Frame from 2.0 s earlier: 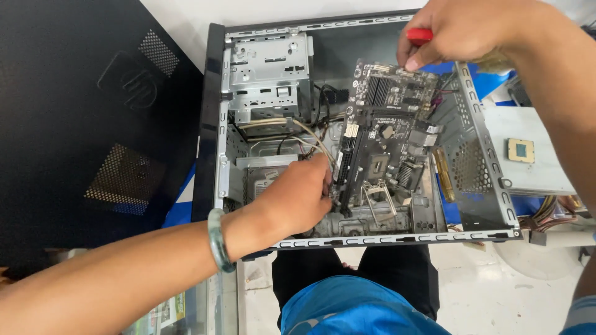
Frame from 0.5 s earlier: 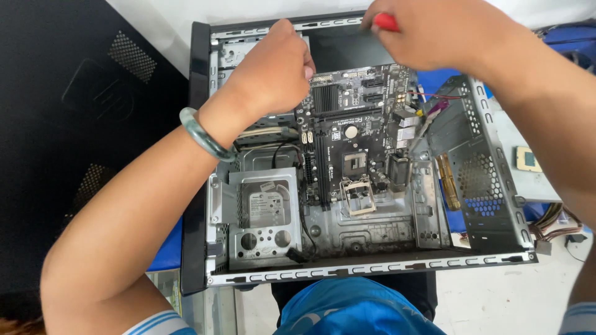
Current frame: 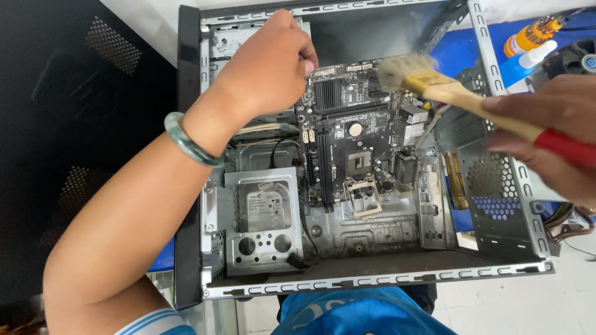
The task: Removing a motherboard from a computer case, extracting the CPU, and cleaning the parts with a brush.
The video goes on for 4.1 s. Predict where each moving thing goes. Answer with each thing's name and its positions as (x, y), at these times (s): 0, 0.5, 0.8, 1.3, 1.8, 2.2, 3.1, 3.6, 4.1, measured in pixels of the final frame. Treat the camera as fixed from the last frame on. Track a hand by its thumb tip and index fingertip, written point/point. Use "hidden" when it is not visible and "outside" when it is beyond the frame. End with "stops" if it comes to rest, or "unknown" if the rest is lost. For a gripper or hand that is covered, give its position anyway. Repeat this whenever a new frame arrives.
wooden paintbrush with red-tipped handle: (480, 105) (453, 119) (505, 97) (505, 145) (511, 134) (511, 129) (362, 190) (346, 203) (343, 220)
right hand: (490, 159)/(480, 107) (486, 153)/(460, 131) (515, 136)/(507, 98) (514, 159)/(512, 142) (523, 133)/(519, 125) (516, 125)/(509, 126) (375, 211)/(370, 198) (355, 225)/(360, 218) (355, 237)/(365, 235)

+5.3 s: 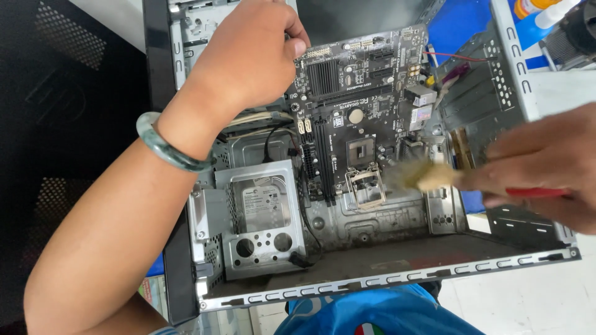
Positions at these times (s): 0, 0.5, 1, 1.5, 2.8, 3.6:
wooden paintbrush with red-tipped handle: (466, 181) (439, 210) (415, 211) (471, 153) (482, 44) (453, 72)
right hand: (497, 208)/(458, 189) (485, 211)/(440, 218) (470, 238)/(427, 234) (490, 182)/(453, 158) (487, 71)/(483, 42) (443, 87)/(439, 77)

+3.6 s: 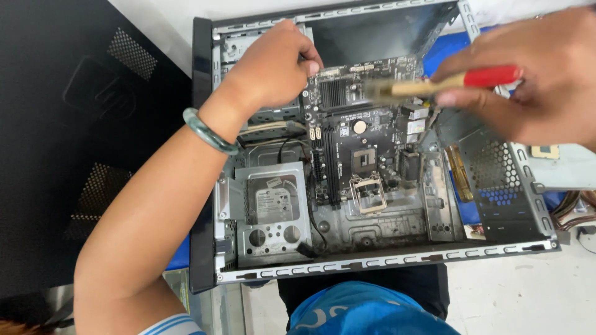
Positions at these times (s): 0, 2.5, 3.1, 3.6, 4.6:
black motherboard: (361, 129) (359, 141) stops
wooden paintbrush with red-tipped handle: (438, 86) (486, 48) (452, 110) (449, 124) (396, 210)
left hand: (315, 63)/(318, 74) (336, 78)/(324, 86) (321, 87)/(322, 87) (327, 100)/(320, 91) (323, 100)/(323, 89)
right hand: (430, 97)/(427, 91) (497, 49)/(493, 38) (464, 112)/(458, 112) (474, 146)/(462, 140) (409, 239)/(401, 224)

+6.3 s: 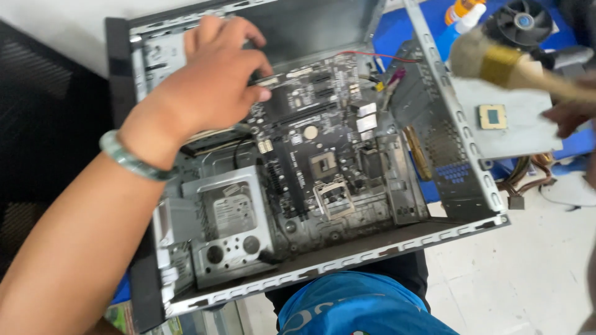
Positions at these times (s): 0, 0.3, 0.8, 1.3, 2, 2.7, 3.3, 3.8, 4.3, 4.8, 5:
black motherboard: (312, 135) (318, 130) (305, 133) (313, 128) (296, 104) (298, 106) stops
wooden paintbrush with red-tipped handle: (535, 77) (577, 113) (530, 106) (511, 83) stops
left hand: (266, 92)/(264, 82) (274, 86)/(272, 71) (259, 92)/(253, 80) (267, 81)/(262, 74) (246, 57)/(244, 42) (248, 63)/(246, 48) (250, 65)/(246, 50) stops
right hand: (571, 167)/(548, 115) (588, 147)/(592, 122) (510, 188)/(529, 123) (482, 118)/(472, 86) (349, 161)/(349, 173) (343, 160)/(352, 168) (352, 145)/(367, 157) (356, 144)/(323, 122) (378, 128)/(324, 124) (338, 117)/(363, 126) (333, 123)/(364, 125)

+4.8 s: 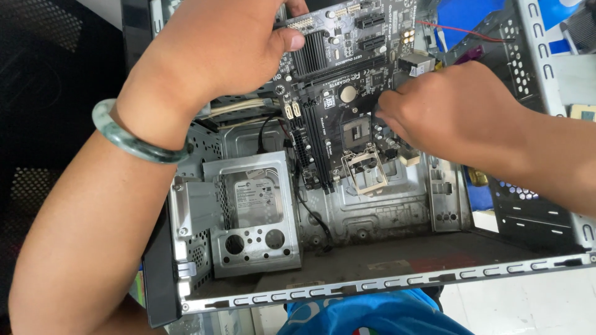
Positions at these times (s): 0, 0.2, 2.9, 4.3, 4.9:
square CPU chip: (584, 113) (584, 113) (584, 113) outside (378, 129)
left hand: (295, 38)/(294, 19) (295, 38)/(293, 19) (285, 45)/(286, 20) (290, 45)/(288, 22) (291, 38)/(290, 17)
right hand: (391, 110)/(421, 124) (383, 115)/(422, 122) outside outside (380, 131)/(383, 133)

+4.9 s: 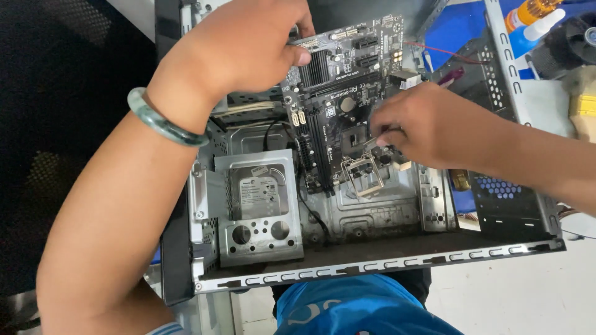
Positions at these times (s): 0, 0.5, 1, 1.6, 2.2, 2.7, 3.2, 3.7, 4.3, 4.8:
square CPU chip: (377, 139) (363, 139) (359, 143) (357, 144) (355, 144) (353, 143) (352, 142) (352, 141) (368, 169) (360, 177)
right hand: (378, 141)/(380, 142) (368, 136)/(367, 136) (366, 135)/(365, 141) (371, 134)/(365, 140) (367, 132)/(372, 143) (367, 140)/(379, 141) (358, 140)/(386, 143) (363, 138)/(384, 143) (373, 137)/(387, 136) (379, 186)/(357, 165)

